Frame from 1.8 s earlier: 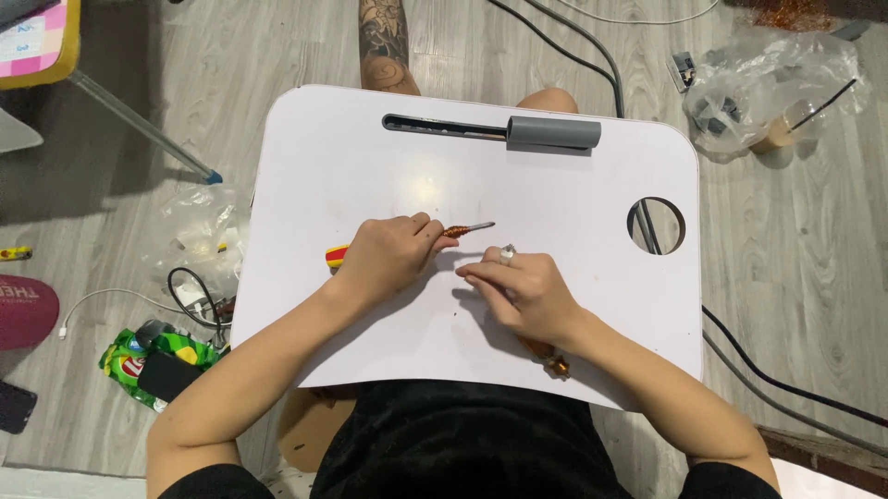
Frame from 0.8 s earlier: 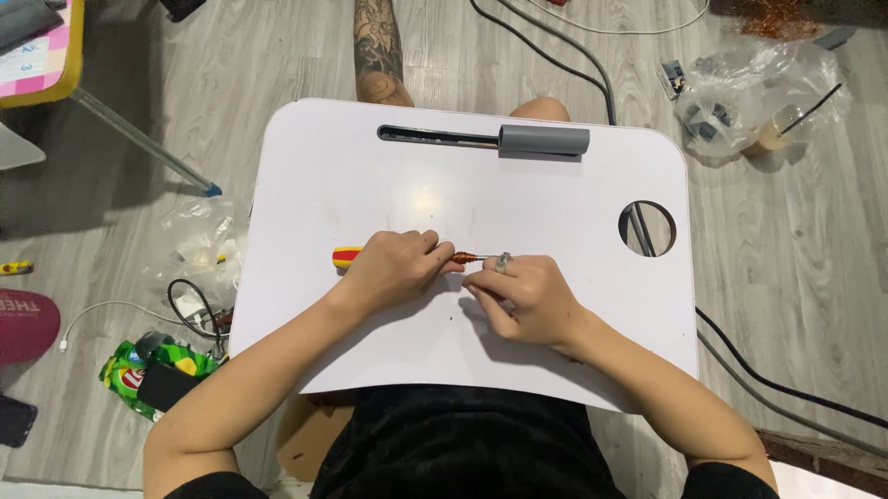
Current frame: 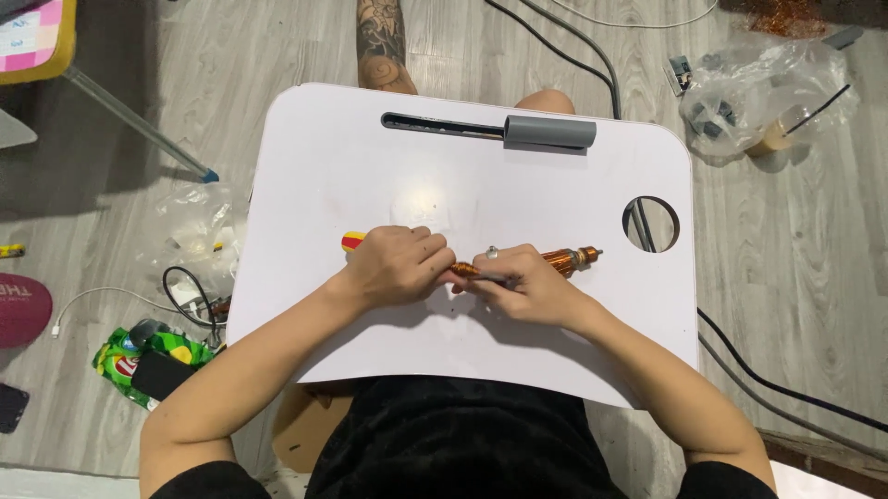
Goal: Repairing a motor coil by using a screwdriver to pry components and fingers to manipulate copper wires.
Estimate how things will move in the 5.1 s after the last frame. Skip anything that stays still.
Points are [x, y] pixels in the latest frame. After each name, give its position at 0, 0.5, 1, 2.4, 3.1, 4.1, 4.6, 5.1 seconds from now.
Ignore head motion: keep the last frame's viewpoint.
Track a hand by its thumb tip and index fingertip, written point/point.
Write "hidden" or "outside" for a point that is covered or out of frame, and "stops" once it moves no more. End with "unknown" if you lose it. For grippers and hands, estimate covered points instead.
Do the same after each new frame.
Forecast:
red and yellow screwdriver: [420, 259] [409, 247] [410, 259] [427, 278] [405, 240] [403, 240] [426, 275] [422, 248]
copper-wound motor armature: [552, 263] [535, 263] [535, 238] [469, 263] [457, 308] [511, 346] stops
thin copper wire coil: [465, 270] [455, 236] [460, 264] [473, 296] [454, 230] [448, 228] [470, 292] [466, 248]
left hand: [462, 278]/[437, 263] [451, 240]/[430, 241] [446, 268]/[433, 258] [473, 302]/[451, 281] [449, 235]/[422, 238] [445, 232]/[423, 234] [465, 291]/[441, 280] [460, 250]/[437, 250]
right hand: [470, 284]/[469, 299] [470, 274]/[463, 276] [480, 253]/[475, 260] [474, 260]/[465, 263] [478, 273]/[471, 277] [468, 274]/[465, 277] [475, 253]/[471, 254] [466, 278]/[460, 274]

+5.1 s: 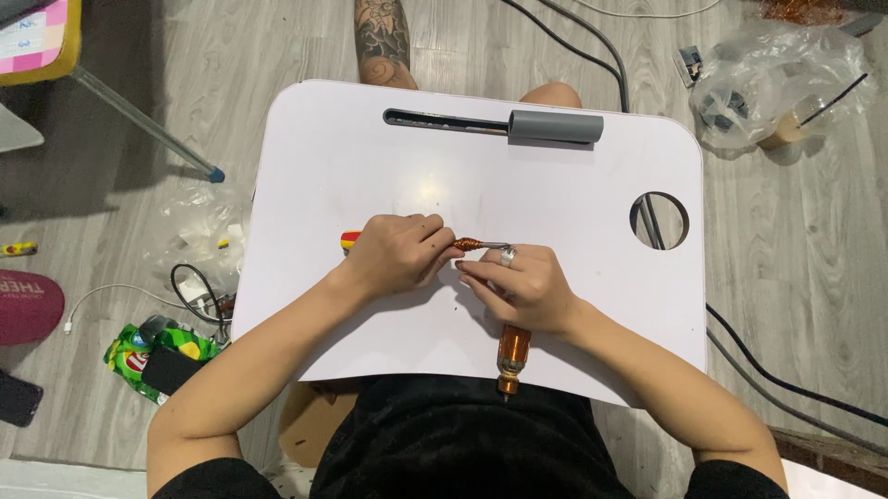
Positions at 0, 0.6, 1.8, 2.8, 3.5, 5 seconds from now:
red and yellow screwdriver: [423, 244] [416, 238] [413, 230] [422, 245] [408, 226] [381, 212]
thin copper wire coil: [468, 244] [463, 230] [462, 226] [471, 256] [454, 213] [426, 195]
left hand: [462, 245]/[439, 245] [455, 233]/[437, 235] [450, 228]/[437, 226] [463, 258]/[441, 248] [448, 217]/[445, 202] [423, 206]/[398, 208]
right hand: [467, 274]/[462, 269] [471, 264]/[468, 262] [478, 252]/[475, 253] [491, 219]/[493, 224] [466, 259]/[464, 264] [475, 252]/[459, 254]

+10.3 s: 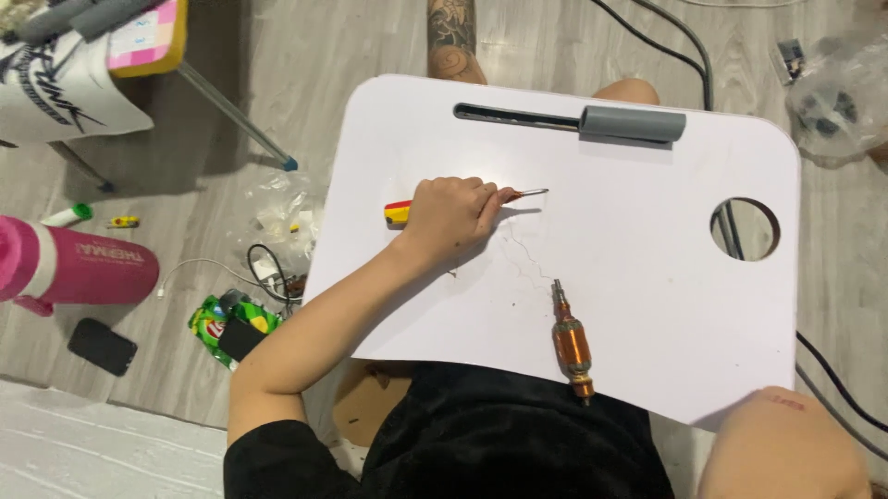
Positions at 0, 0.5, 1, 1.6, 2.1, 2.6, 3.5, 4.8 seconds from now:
red and yellow screwdriver: [465, 204] [469, 200] [474, 196] [474, 214] [487, 223] [484, 208] [481, 213] [484, 232]
thin copper wire coil: [511, 197] [516, 193] [522, 189] [528, 216] [530, 227] [529, 195] [521, 226] [526, 236]
left hand: [511, 188]/[489, 209] [515, 185]/[492, 208] [521, 181]/[498, 201] [522, 209]/[492, 217] [511, 225]/[506, 228] [513, 194]/[511, 196] [513, 227]/[509, 222] [514, 232]/[510, 233]

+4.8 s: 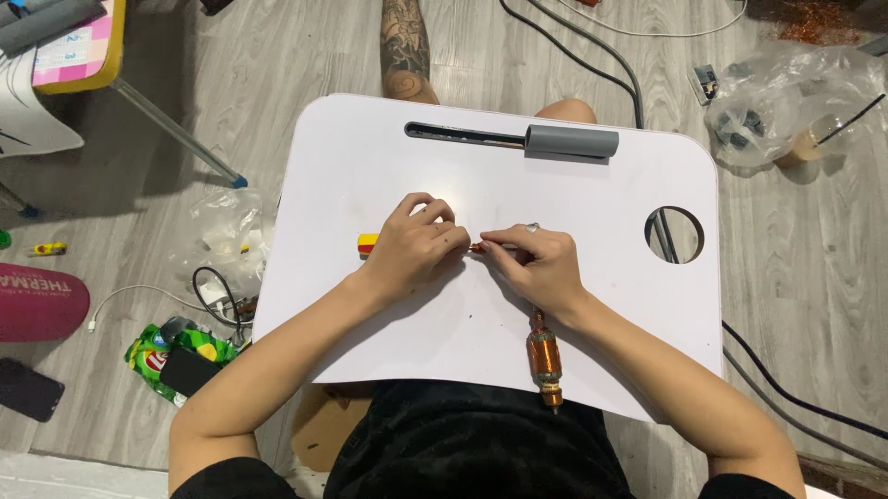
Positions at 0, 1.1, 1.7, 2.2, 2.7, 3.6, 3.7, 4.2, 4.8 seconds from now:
red and yellow screwdriver: [437, 247] [441, 245] [436, 238] [436, 233] [433, 239] [430, 228] [434, 238] [446, 248] [429, 222]
thin copper wire coil: [477, 248] [483, 252] [486, 251] [483, 236] [479, 243] [477, 227] [478, 241] [489, 259] [478, 215]
left hand: [466, 245]/[462, 246] [467, 250]/[465, 243] [465, 246]/[468, 242] [469, 236]/[459, 232] [456, 241]/[458, 238] [460, 231]/[458, 230] [463, 245]/[462, 242] [472, 253]/[469, 255] [454, 218]/[455, 219]
right hand: [487, 243]/[482, 237] [490, 240]/[486, 236] [503, 232]/[499, 230] [486, 251]/[484, 253] [499, 249]/[485, 249] [487, 255]/[481, 249] [495, 249]/[488, 245] [500, 243]/[488, 244] [493, 257]/[481, 250]

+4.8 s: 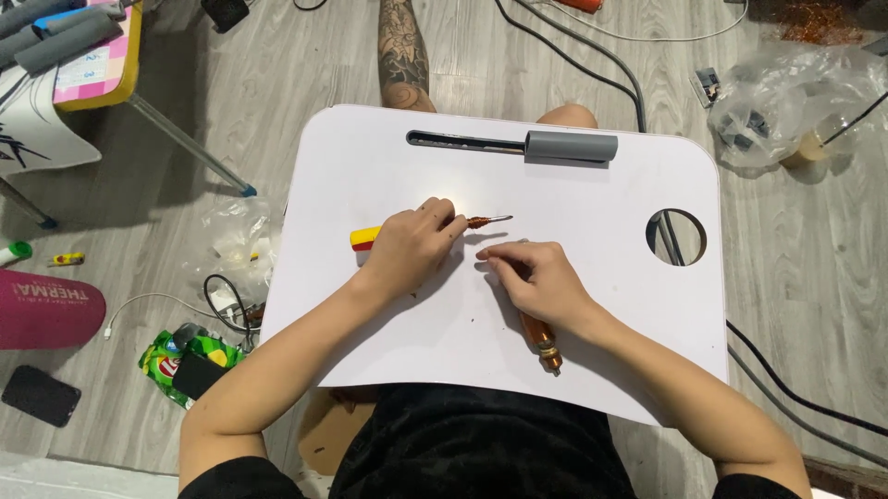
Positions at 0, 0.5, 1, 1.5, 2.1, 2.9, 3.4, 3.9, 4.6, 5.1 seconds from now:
red and yellow screwdriver: [430, 229] [435, 260] [438, 259] [437, 244] [421, 227] [455, 293] [435, 237] [419, 230] [404, 221] [400, 217]
copper-wound motor armature: [536, 326] [555, 308] [542, 293] [528, 278] [517, 274] [546, 259] [530, 260] stops
thin copper wire coil: [477, 222] [484, 274] [481, 281] [477, 247] [465, 218] [491, 317] [473, 229] [466, 218] [447, 203] [443, 198]
left hand: [454, 225]/[455, 226] [457, 276]/[462, 267] [473, 280]/[465, 268] [467, 244]/[458, 242] [458, 217]/[446, 218] [486, 326]/[474, 300] [468, 234]/[460, 229] [458, 221]/[450, 214] [447, 207]/[434, 206] [443, 203]/[429, 204]
right hand: [493, 263]/[481, 256] [500, 263]/[495, 265] [493, 280]/[497, 286] [480, 285]/[482, 276] [478, 280]/[478, 279] [506, 272]/[525, 279] [481, 292]/[480, 296] [492, 272]/[473, 273] [472, 323]/[472, 327] [470, 364]/[473, 362]

